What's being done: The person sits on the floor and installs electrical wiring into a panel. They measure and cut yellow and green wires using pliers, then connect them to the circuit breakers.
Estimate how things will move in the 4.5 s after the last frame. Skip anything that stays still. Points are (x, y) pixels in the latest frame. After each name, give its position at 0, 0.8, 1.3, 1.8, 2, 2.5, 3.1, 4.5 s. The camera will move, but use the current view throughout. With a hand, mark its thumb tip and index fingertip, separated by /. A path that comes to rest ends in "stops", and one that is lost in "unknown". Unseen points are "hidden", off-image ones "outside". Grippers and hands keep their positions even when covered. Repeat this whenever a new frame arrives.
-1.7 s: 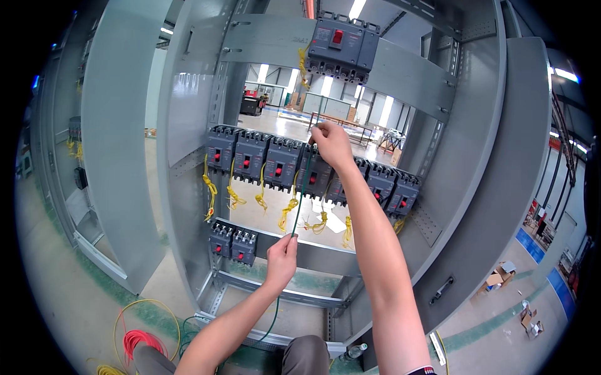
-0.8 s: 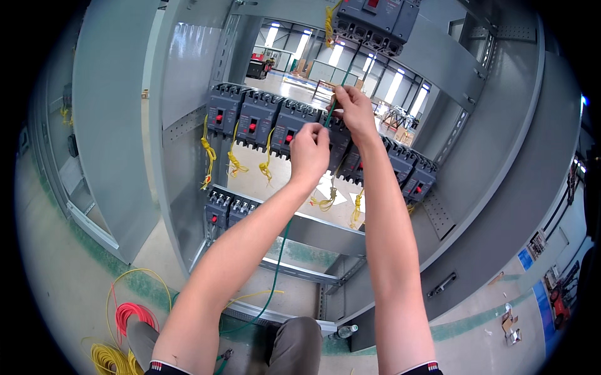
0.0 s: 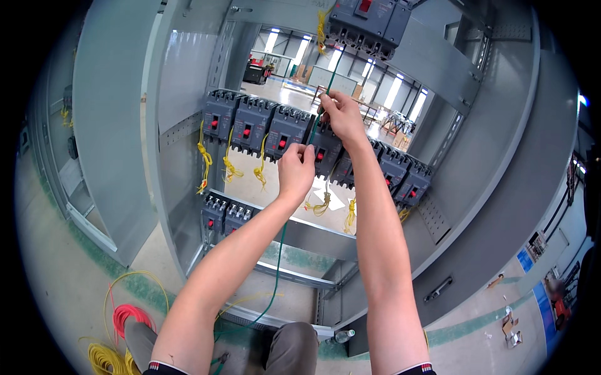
left hand: (310, 147)/(307, 152) (311, 146)/(310, 153) (314, 146)/(312, 154) (313, 145)/(310, 153) (313, 146)/(311, 154) (314, 145)/(311, 153) (314, 145)/(310, 152) (320, 374)/(322, 374)
right hand: (321, 95)/(320, 98) (324, 96)/(321, 99) (324, 96)/(321, 99) (324, 96)/(320, 99) (325, 96)/(321, 99) (327, 95)/(321, 98) (326, 95)/(320, 100) (260, 315)/(257, 311)

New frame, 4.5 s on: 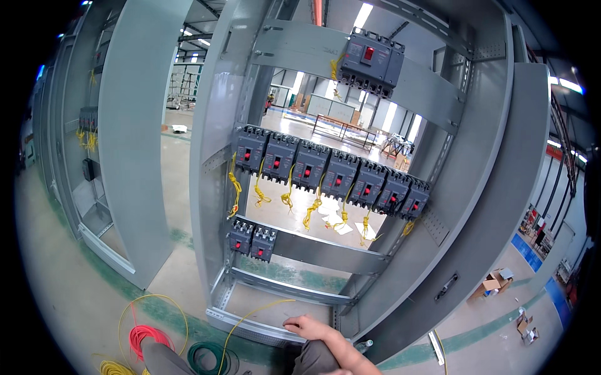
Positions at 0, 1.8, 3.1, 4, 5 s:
green wire: hidden (389, 370) (302, 334) (322, 189) (329, 180)
left hand: (349, 374)/outside outside (301, 349)/(307, 356) (324, 191)/(323, 201) (335, 170)/(333, 182)
right hand: (287, 326)/(284, 323) (276, 332)/(272, 328) (312, 332)/(309, 326) (317, 332)/(314, 327) (321, 329)/(319, 326)

